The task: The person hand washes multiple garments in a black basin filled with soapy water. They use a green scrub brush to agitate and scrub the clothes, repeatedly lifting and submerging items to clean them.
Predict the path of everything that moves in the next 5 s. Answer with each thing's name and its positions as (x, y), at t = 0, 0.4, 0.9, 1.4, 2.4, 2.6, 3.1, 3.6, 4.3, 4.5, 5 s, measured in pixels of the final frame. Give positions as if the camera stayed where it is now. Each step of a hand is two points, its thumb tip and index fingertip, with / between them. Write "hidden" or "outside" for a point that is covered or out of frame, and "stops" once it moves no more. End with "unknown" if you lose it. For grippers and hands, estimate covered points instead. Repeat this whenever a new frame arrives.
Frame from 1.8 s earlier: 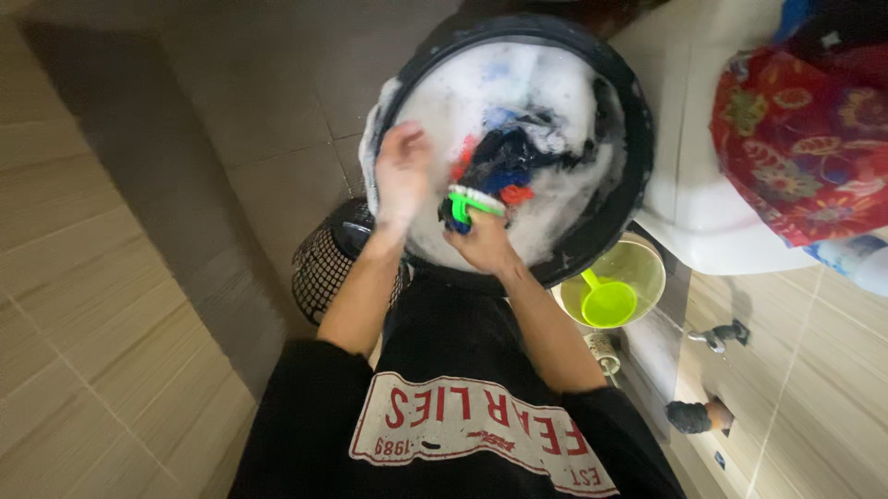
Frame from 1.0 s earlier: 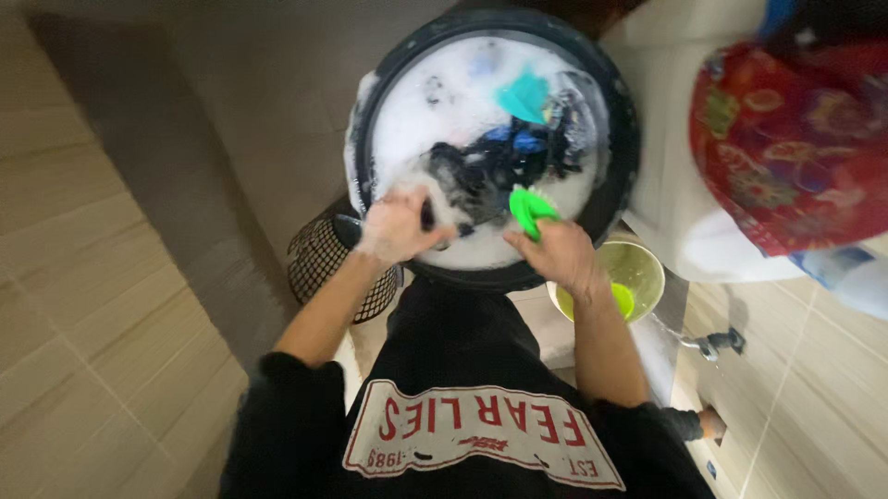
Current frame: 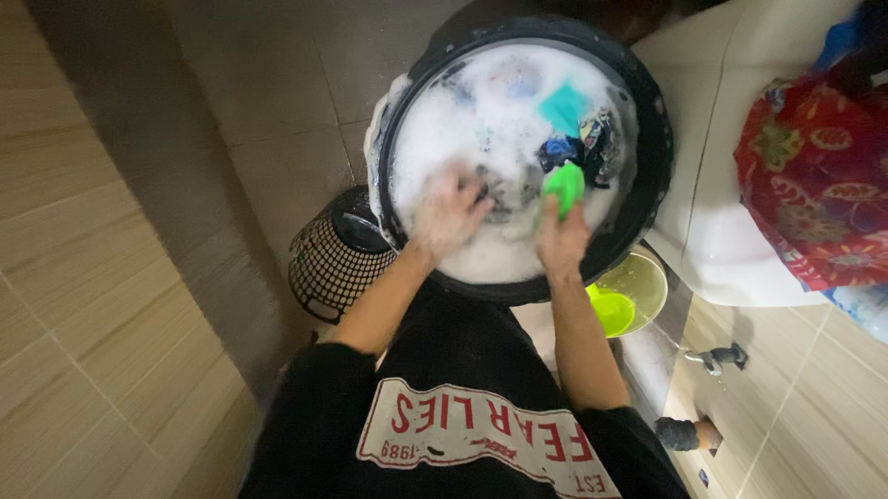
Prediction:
green scrub brush: (563, 186) (534, 203) (489, 228) (512, 212) (617, 121) (569, 147) (520, 198) (509, 214) (493, 239) (532, 212) (550, 208)
red and black garment: hidden hidden (478, 188) (480, 204) (561, 168) (574, 162) stops
black and navy garment: (502, 191) (474, 205) (509, 226) stops
dark multicolored patterned garment: (597, 143) (597, 143) (597, 143) (597, 143) (581, 134) (531, 145) (467, 204) (479, 224) (480, 204) (491, 233) (490, 226)
left hand: (483, 224)/(468, 174) (490, 177)/(480, 153) (466, 226)/(479, 192) (457, 216)/(493, 189) (494, 181)/(488, 160) (457, 161)/(464, 148) (462, 190)/(442, 177) (480, 181)/(472, 178) (478, 211)/(496, 207) (484, 205)/(505, 204) (633, 278)/(644, 238)
right hand: (542, 199)/(555, 193) (519, 184)/(533, 182) (504, 222)/(509, 206) (503, 216)/(498, 212) (560, 153)/(578, 139) (517, 184)/(536, 155) (489, 225)/(497, 214) (513, 182)/(514, 196) (493, 231)/(499, 230) (519, 208)/(530, 212) (620, 279)/(636, 270)

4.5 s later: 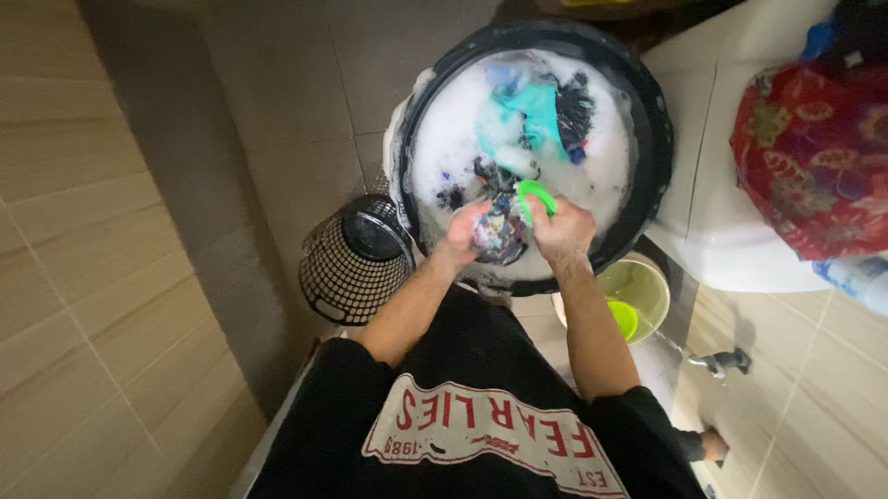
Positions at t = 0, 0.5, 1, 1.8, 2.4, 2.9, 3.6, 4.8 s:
green scrub brush: (534, 200) (551, 195) (551, 195) (551, 195) (572, 222) (589, 244) (601, 216) (471, 194)
black and navy garment: (507, 170) (507, 170) (507, 170) (507, 170) (507, 170) (507, 170) (488, 169) (474, 205)
dark multicolored patterned garment: (495, 222) (494, 215) (494, 215) (494, 215) (488, 205) (460, 207) hidden hidden
metal tap handle: (701, 362) (701, 362) (744, 324) (698, 383) stops
left hand: (489, 199)/(509, 199) (632, 268)/(642, 228) (669, 316)/(676, 292) (532, 282)/(534, 244) (474, 203)/(459, 181) (545, 262)/(554, 240) (448, 211)/(451, 171) (468, 223)/(448, 171)
right hand: (522, 199)/(532, 205) (621, 272)/(637, 264) (718, 319)/(750, 340) (557, 324)/(583, 318) (492, 188)/(513, 184) (587, 240)/(591, 234) (580, 226)/(592, 218) (439, 224)/(444, 201)

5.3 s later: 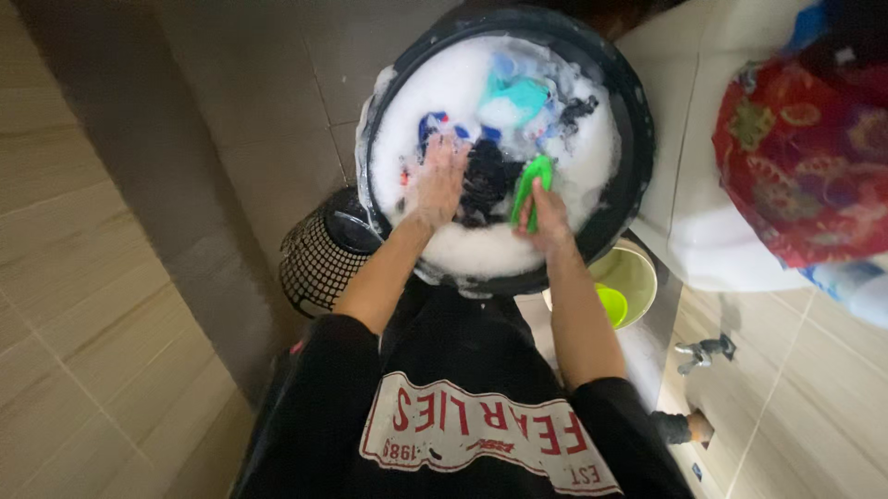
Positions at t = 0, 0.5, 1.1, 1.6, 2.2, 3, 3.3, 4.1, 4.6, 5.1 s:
green scrub brush: (533, 191) (518, 194) (498, 198) (497, 208) (527, 171) (464, 201) (569, 169) (552, 226) stops
black and navy garment: (480, 175) (489, 174) (470, 203) (476, 205) (479, 182) (463, 213) (481, 187) (420, 207) (433, 223) (531, 181)
bright blue printed garment: (538, 137) (538, 137) (538, 137) (538, 137) (538, 137) (538, 137) (536, 127) (531, 106) (518, 114) (518, 114)
grey-brown patterned garment: hidden hidden hidden hidden hidden hidden hidden hidden (563, 147) (590, 126)
left hand: (455, 184)/(462, 150) (472, 186)/(465, 171) (441, 204)/(464, 195) (451, 207)/(474, 202) (437, 189)/(437, 164) (438, 236)/(443, 245) (451, 190)/(438, 178) (510, 208)/(494, 164) (511, 212)/(496, 183) (471, 182)/(445, 140)
right hand: (538, 179)/(531, 202) (538, 170)/(539, 184) (463, 236)/(480, 235) (480, 229)/(495, 236) (520, 178)/(530, 180) (467, 205)/(478, 202) (554, 182)/(567, 186) (552, 108)/(565, 112) (406, 169)/(433, 136) (547, 92)/(557, 84)

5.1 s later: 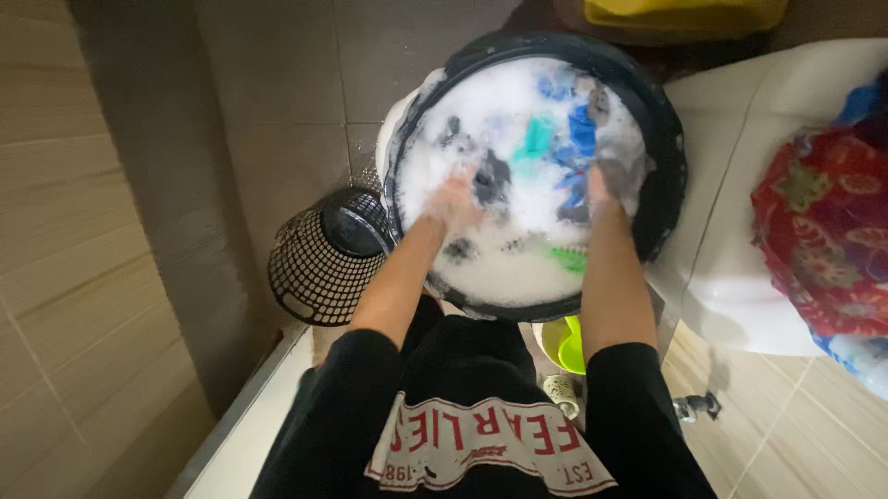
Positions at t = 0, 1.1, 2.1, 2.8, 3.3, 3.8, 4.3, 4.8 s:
grey-brown patterned garment: (613, 173) (589, 130) (670, 236) (586, 246) (570, 248) (540, 218) (532, 206) (533, 218)
left hand: (493, 208)/(474, 163) (499, 210)/(491, 190) (645, 241)/(639, 214) (583, 237)/(600, 233) (499, 242)/(486, 230) (527, 232)/(535, 235) (501, 238)/(507, 242) (327, 124)/(345, 134)
right hand: (576, 133)/(587, 128) (576, 142)/(585, 132) (667, 231)/(669, 214) (592, 260)/(602, 247) (660, 243)/(661, 244) (591, 243)/(597, 230) (532, 231)/(531, 225) (693, 215)/(684, 212)

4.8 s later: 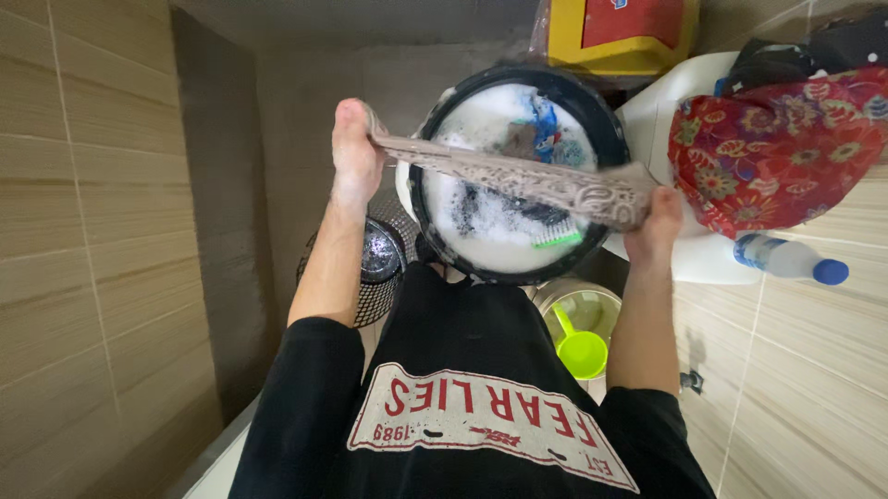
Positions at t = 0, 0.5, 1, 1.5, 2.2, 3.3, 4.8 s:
grey-brown patterned garment: (520, 180) (508, 176) (523, 162) (586, 212) (537, 179) stops
left hand: (358, 106)/(371, 116) (469, 195)/(466, 165) (506, 201)/(502, 169) (540, 204)/(542, 193) (546, 156)/(553, 164) (536, 154)/(549, 158) (533, 128)/(548, 137)
right hand: (656, 187)/(649, 187) (526, 215)/(550, 177) (542, 212)/(542, 194) (649, 220)/(644, 218) (548, 148)/(548, 166) (553, 161)/(544, 161) (562, 162)/(554, 161)

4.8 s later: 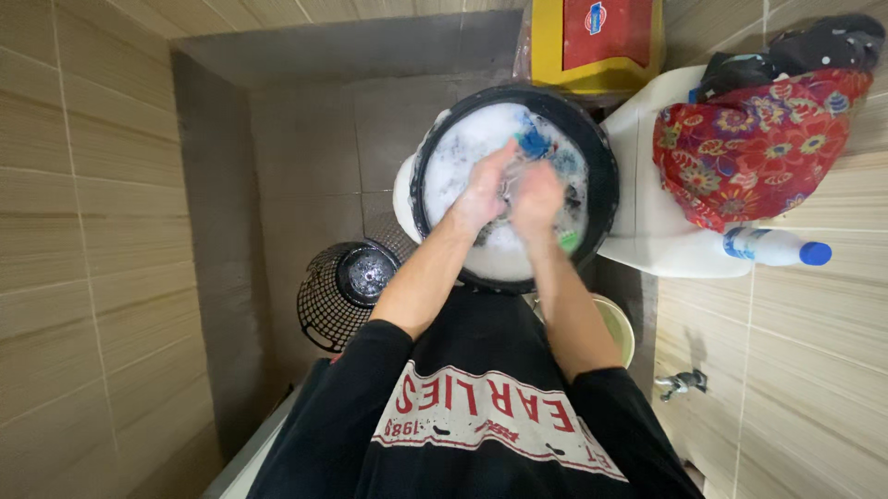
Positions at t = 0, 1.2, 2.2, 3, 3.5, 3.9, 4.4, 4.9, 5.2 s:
green scrub brush: (568, 240) (568, 240) hidden hidden (596, 251) (534, 199) (569, 216) (561, 162) (626, 185)
grey-brown patterned garment: (513, 187) (521, 194) (524, 202) (505, 228) (507, 228) (501, 227) (515, 234) (513, 176) (518, 186)
left hand: (509, 145)/(523, 154) (436, 147)/(434, 142) (506, 166)/(530, 173) (441, 202)/(452, 206) (453, 202)/(470, 205) (482, 210)/(507, 210) (507, 212)/(521, 219) (494, 178)/(498, 149) (455, 198)/(460, 192)
right hand: (536, 172)/(529, 172) (590, 204)/(575, 197) (572, 164)/(548, 165) (553, 257)/(582, 268) (607, 237)/(610, 238) (517, 211)/(526, 206) (556, 203)/(566, 205) (543, 194)/(548, 177) (605, 215)/(612, 200)

